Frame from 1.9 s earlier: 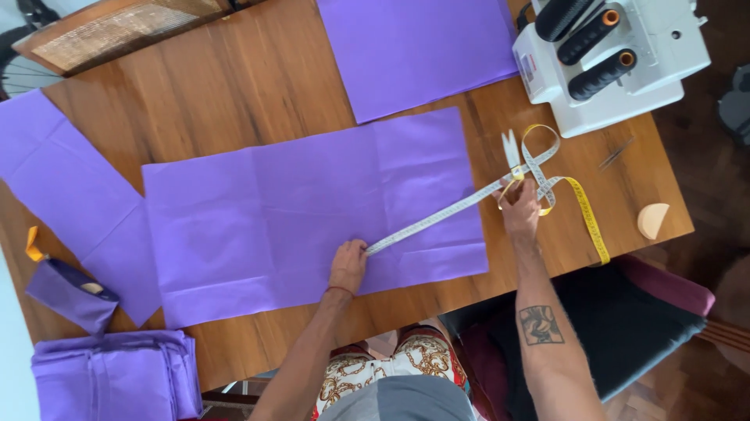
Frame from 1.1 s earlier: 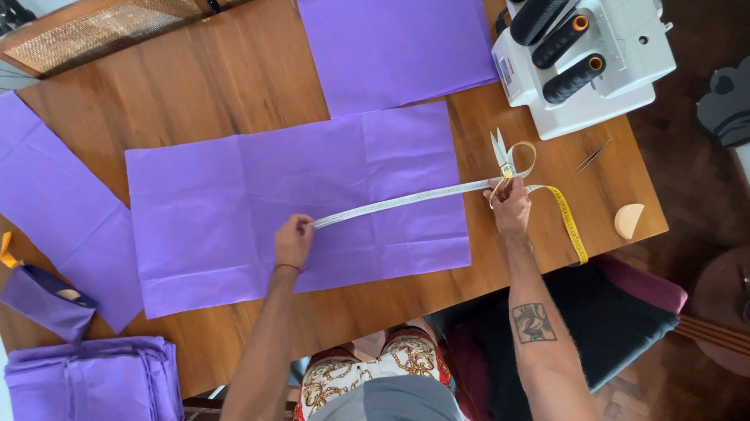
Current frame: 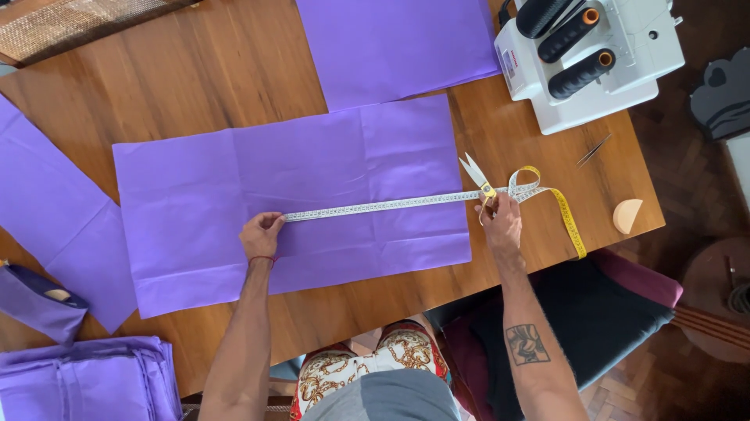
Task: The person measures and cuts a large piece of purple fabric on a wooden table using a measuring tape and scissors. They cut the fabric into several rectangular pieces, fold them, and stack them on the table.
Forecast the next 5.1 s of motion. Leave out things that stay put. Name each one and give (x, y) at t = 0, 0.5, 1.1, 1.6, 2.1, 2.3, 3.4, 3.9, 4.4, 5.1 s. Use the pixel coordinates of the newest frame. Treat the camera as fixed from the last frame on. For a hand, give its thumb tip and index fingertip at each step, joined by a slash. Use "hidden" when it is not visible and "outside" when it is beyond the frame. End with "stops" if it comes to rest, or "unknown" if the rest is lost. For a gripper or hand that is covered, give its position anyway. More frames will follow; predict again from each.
gold-handled scissors: (487, 191) (505, 187) (506, 192) (505, 192) (502, 190) (500, 190) (523, 176) (505, 185) (495, 187) (500, 182)
white and yellow measuring tape: (471, 195) (481, 194) (480, 196) (480, 196) (475, 195) (474, 195) (494, 185) stops
purple fabric sheet: (293, 207) (293, 207) (293, 207) (293, 207) (295, 204) (296, 203) (315, 218) stops
left hand: (284, 218)/(280, 214) (300, 219)/(295, 216) (300, 219)/(295, 217) (299, 219)/(292, 217) (263, 245)/(241, 230) (271, 270)/(241, 248) (306, 294)/(270, 271) (324, 277)/(304, 251) (353, 266)/(344, 231) (355, 265)/(341, 236)
right hand: (477, 202)/(492, 203) (490, 202)/(506, 201) (491, 205)/(507, 203) (488, 205)/(505, 204) (486, 206)/(505, 205) (485, 205)/(503, 204) (505, 194)/(524, 192) (490, 199)/(505, 203) (485, 199)/(501, 200) (488, 195)/(505, 196)

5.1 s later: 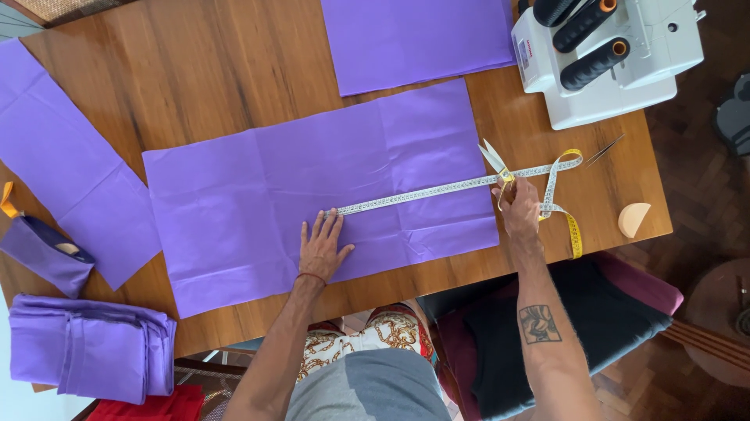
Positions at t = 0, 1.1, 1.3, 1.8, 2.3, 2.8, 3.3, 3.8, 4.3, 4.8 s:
gold-handled scissors: (505, 175) (334, 266) (339, 277) (348, 322) (339, 311) (342, 307) (339, 306) (336, 303) (331, 295) (325, 290)
left hand: (353, 246)/(342, 216) (330, 275)/(325, 262) (332, 282)/(327, 267) (332, 279)/(329, 266) (331, 285)/(327, 268) (332, 277)/(329, 275) (328, 277)/(328, 278) stops
right hand: (492, 188)/(509, 190) (328, 273)/(330, 288) (333, 286)/(333, 298) (341, 337)/(343, 346) (333, 327)/(338, 340) (338, 321)/(339, 332) (333, 321)/(336, 333) (329, 314)/(332, 327) (324, 304)/(330, 318) (317, 297)/(325, 312)

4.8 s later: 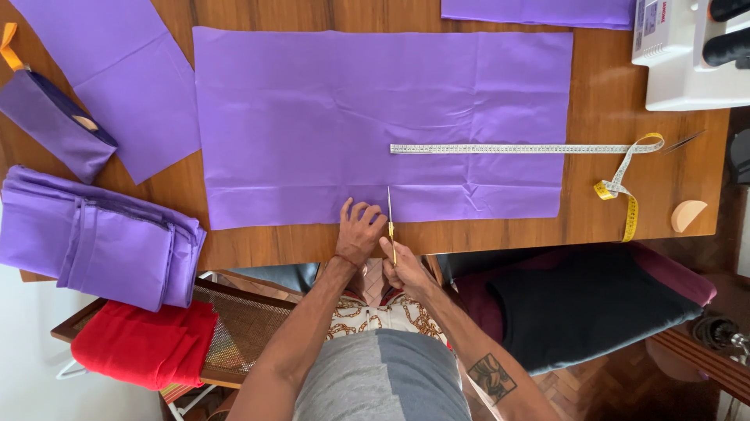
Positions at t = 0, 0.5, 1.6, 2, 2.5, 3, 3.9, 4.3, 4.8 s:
gold-handled scissors: (390, 229) (390, 218) (390, 207) (387, 202) (388, 188) (387, 170) (384, 128) (384, 104) (383, 77)
left hand: (383, 219)/(380, 220) (383, 219)/(379, 220) (390, 236)/(387, 216) (389, 236)/(387, 216) (391, 236)/(386, 219) (393, 236)/(386, 219) (393, 234)/(392, 209) stops
right hand: (382, 235)/(385, 252) (381, 224)/(383, 241) (382, 211)/(383, 229) (379, 209)/(375, 222) (378, 197)/(374, 211) (378, 177)/(376, 194) (376, 131)/(380, 153) (376, 107)/(380, 130) (375, 79)/(380, 103)

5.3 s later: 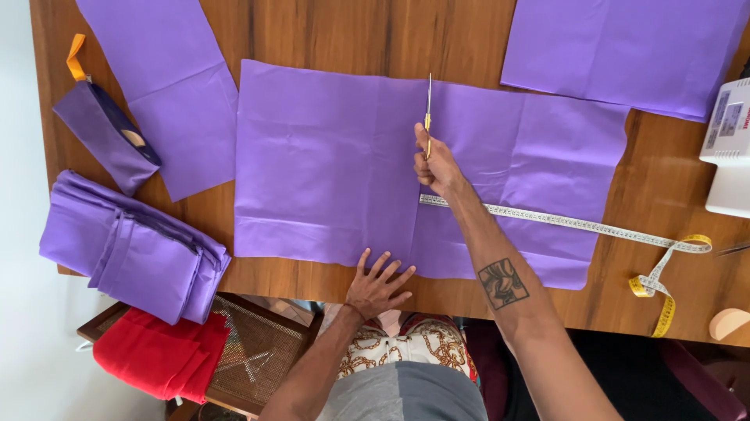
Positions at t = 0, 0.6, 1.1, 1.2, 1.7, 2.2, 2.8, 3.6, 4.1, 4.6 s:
gold-handled scissors: (428, 120) (459, 92) (647, 197) (667, 211) (674, 194) stops
white and yellow measuring tape: (601, 228) (601, 228) (601, 228) (601, 228) (601, 228) (601, 228) (601, 228) (600, 243) (612, 264) (620, 267)
purple fabric sheet: (422, 177) (422, 177) (315, 169) (317, 171) (339, 180) stops
purple fabric square: hidden (515, 192) (515, 192) (515, 192) (508, 193) (509, 210) (498, 211) (563, 168) (704, 93) (725, 1)
left hand: (412, 292)/(414, 268) (411, 291)/(415, 268) (406, 268)/(397, 242) (409, 247)/(395, 228) (425, 153)/(411, 138) (424, 185)/(410, 158) (427, 182)/(413, 171) (508, 190)/(536, 166) outside outside
right hand: (418, 123)/(420, 145) (444, 101)/(446, 122) (616, 214)/(628, 215) (645, 221)/(650, 237) (652, 218)/(668, 216) (609, 191)/(635, 187) (577, 198)/(609, 192) (619, 213)/(635, 212) (579, 233)/(598, 242) (580, 234)/(599, 242)

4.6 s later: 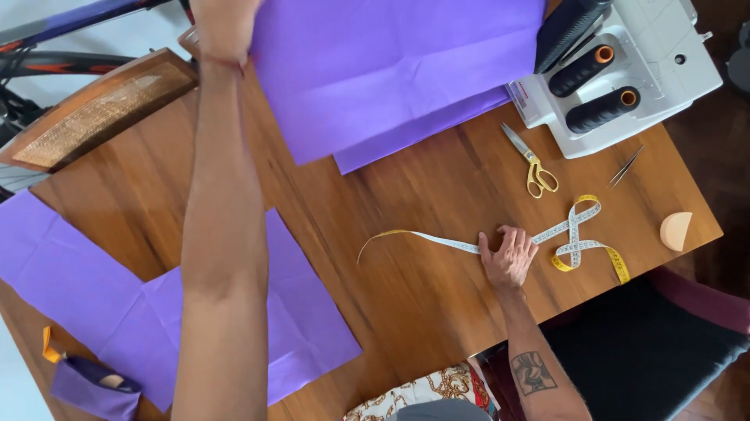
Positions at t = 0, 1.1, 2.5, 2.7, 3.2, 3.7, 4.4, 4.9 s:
purple fabric sheet: (272, 322) (272, 322) (272, 322) (272, 322) (272, 322) (272, 322) (272, 322) (255, 328)
purple fabric square: (393, 64) (385, 46) (381, 97) (382, 97) (384, 99) (376, 80) stops
left hand: (284, 14)/outside (325, 60)/(306, 0) (326, 113)/(322, 96) (357, 102)/(349, 87) (352, 87)/(356, 92) outside (386, 210)/(382, 192) (337, 360)/(329, 328)

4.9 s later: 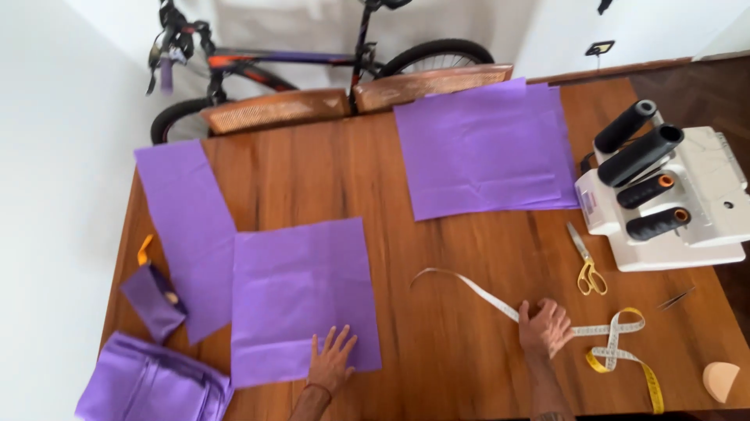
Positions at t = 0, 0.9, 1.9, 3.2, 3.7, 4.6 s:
white and yellow measuring tape: (575, 331) (556, 351) (452, 327) (452, 327) (452, 326) (517, 311)
purple fabric sheet: (305, 301) (360, 322) (372, 305) stops
left hand: (351, 369)/(356, 336) (465, 386)/(446, 326) (316, 346)/(310, 340) (302, 346)/(296, 336) (301, 346)/(294, 336) (331, 359)/(336, 332)
right hand: (526, 304)/(542, 304) (480, 346)/(477, 328) (454, 325)/(462, 322) (453, 326)/(455, 320) (456, 325)/(456, 318) (579, 286)/(585, 274)

